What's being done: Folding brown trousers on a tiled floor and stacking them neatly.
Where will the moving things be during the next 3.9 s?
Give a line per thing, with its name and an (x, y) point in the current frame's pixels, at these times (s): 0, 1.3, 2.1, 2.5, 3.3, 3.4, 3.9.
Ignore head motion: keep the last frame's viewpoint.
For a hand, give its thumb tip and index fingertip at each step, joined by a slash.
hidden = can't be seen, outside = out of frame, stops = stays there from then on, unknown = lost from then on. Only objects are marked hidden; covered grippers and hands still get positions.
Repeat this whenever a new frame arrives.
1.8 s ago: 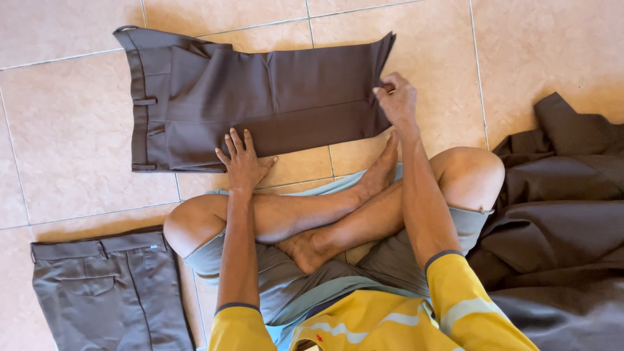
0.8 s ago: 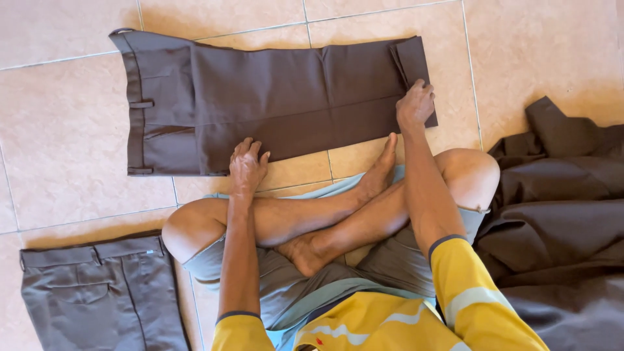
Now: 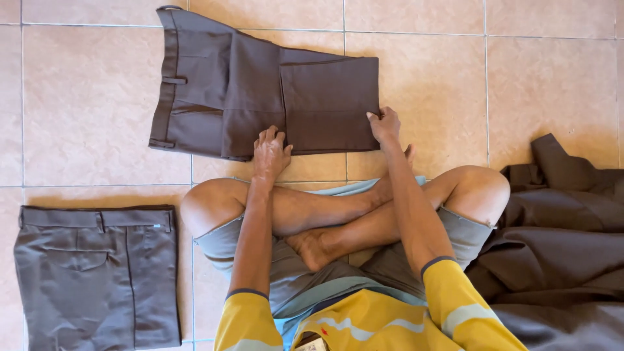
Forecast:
brown trousers: (261, 98) (294, 94) (289, 99) (299, 103) (285, 111) (289, 109) (312, 107)
left hand: (291, 149)/(285, 137) (291, 145)/(286, 136) (300, 131)/(293, 128) (311, 139)/(309, 127) (317, 160)/(314, 162) (321, 160)/(321, 160) (288, 142)/(274, 135)
right hand: (371, 114)/(380, 113) (399, 102)/(406, 103) (403, 111)/(412, 115) (420, 106)/(428, 108) (332, 121)/(342, 121) (340, 133)/(354, 133) (340, 136)/(363, 114)

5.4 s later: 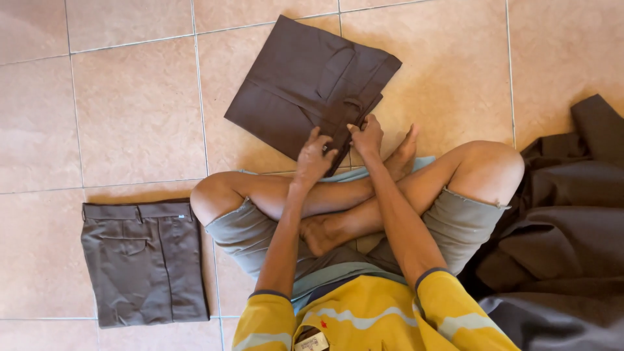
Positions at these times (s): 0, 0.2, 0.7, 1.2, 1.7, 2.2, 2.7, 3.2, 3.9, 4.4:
brown trousers: (312, 90) (314, 87) (314, 88) (323, 81) (329, 97) (327, 94) (324, 96) (300, 99) (301, 103) (308, 108)
left hand: (334, 155)/(327, 141) (320, 161)/(311, 141) (322, 160)/(315, 143) (271, 137)/(252, 134) (281, 139)/(277, 139) (266, 110)/(253, 93) (288, 141)/(266, 128) (291, 122)/(257, 115) (298, 128)/(262, 117) (300, 130)/(265, 115)
right hand: (353, 123)/(362, 120) (370, 106)/(381, 106) (356, 124)/(371, 124) (355, 116)/(366, 96) (315, 157)/(321, 125) (304, 174)/(300, 145) (305, 165)/(303, 144) (363, 113)/(375, 114) (329, 119)/(346, 99) (333, 127)/(352, 106)

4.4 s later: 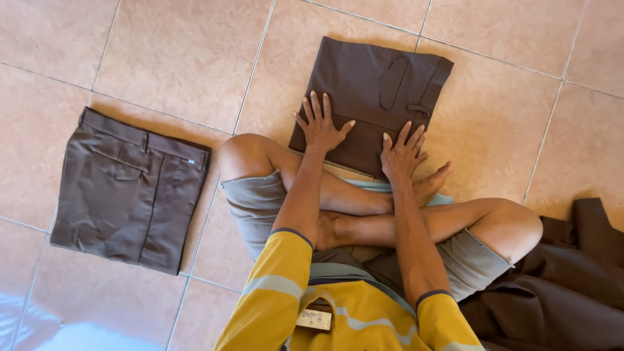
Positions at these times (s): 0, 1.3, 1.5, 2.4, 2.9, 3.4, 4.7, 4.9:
brown trousers: (371, 107) (375, 105) (375, 106) (122, 124) (71, 194) (105, 193) hidden hidden
left hand: (354, 124)/(326, 97) (325, 108)/(305, 107) (324, 109)/(307, 108) (98, 175)/(93, 181) (78, 245)/(80, 255) (122, 241)/(121, 257) (475, 202)/(498, 159) (571, 308)/(616, 267)
right hand: (387, 135)/(410, 123) (414, 126)/(428, 137) (413, 127)/(426, 135) (226, 80)/(225, 70) (115, 137)/(109, 120) (176, 162)/(158, 143) (508, 251)/(559, 260) (541, 323)/outside

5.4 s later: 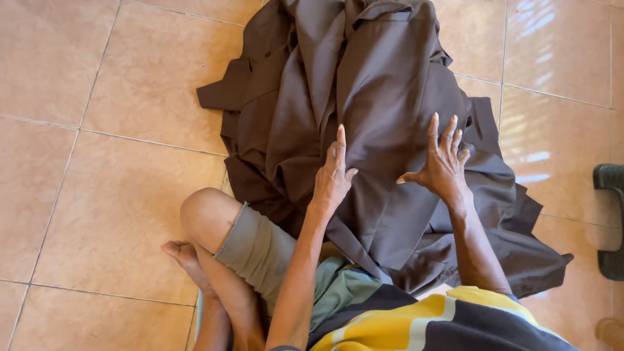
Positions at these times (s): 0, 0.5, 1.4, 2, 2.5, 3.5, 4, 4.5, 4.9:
brown trousers: (395, 132) (390, 147) (263, 174) (170, 259) (138, 330) outside (154, 345) outside outside
left hand: (355, 174)/(342, 129) (318, 170)/(328, 155) (168, 223)/(168, 219) outside outside outside outside/(163, 342) (164, 318)/(153, 316) outside
right hand: (401, 182)/(436, 116) (383, 188)/(428, 123) (247, 157)/(257, 142) (71, 320)/(61, 312) (192, 312)/(136, 293) outside (157, 300)/(145, 258) (182, 339)/(178, 327) (189, 330)/(185, 301)

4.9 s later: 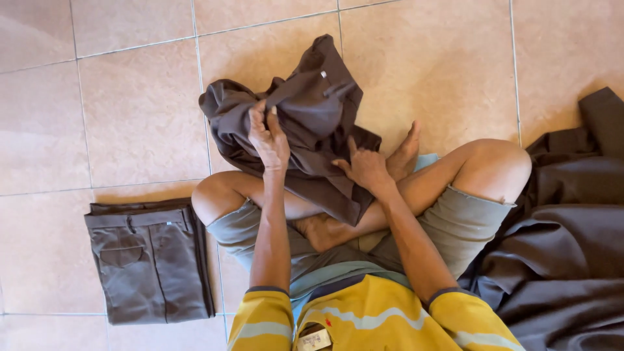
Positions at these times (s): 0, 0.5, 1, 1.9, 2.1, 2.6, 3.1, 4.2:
brown trousers: (293, 127) (294, 132) (290, 136) (301, 137) (301, 134) (297, 138) (302, 139) (299, 143)
left hand: (272, 112)/(272, 102) (252, 129)/(250, 125) (307, 124)/(280, 107) (347, 176)/(356, 148) (352, 160)/(339, 124) (358, 145)/(358, 124) (234, 125)/(247, 128) (352, 142)/(356, 129)
right hand: (338, 163)/(356, 148) (337, 148)/(355, 113) (328, 171)/(342, 164) (366, 131)/(371, 120) (374, 127)/(375, 113) (369, 143)/(362, 137) (377, 136)/(379, 118) (376, 155)/(372, 142)

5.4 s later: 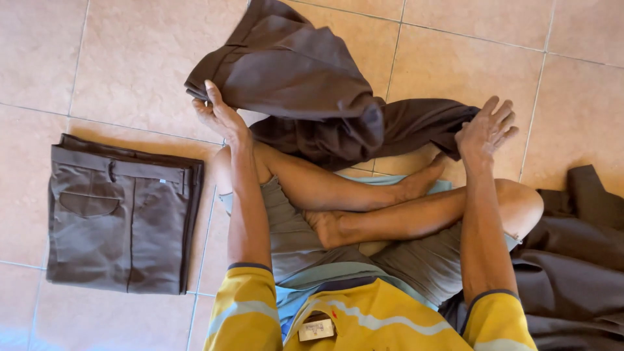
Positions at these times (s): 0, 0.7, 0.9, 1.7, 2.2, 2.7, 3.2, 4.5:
brown trousers: (327, 102) (368, 97) (380, 95) (387, 94) (391, 78) (390, 89) (392, 88) (387, 98)
left hand: (208, 80)/(209, 84) (200, 84)/(197, 87) (198, 83)/(193, 90) (203, 91)/(206, 93) (206, 90)/(207, 92) (202, 89)/(197, 99) (206, 90)/(206, 96) (206, 95)/(201, 105)
right hand: (457, 125)/(482, 102) (453, 131)/(466, 121) (372, 165)/(368, 143) (418, 101)/(414, 73) (456, 60)/(473, 39) (458, 130)/(463, 116) (415, 121)/(407, 104) (429, 150)/(427, 149)

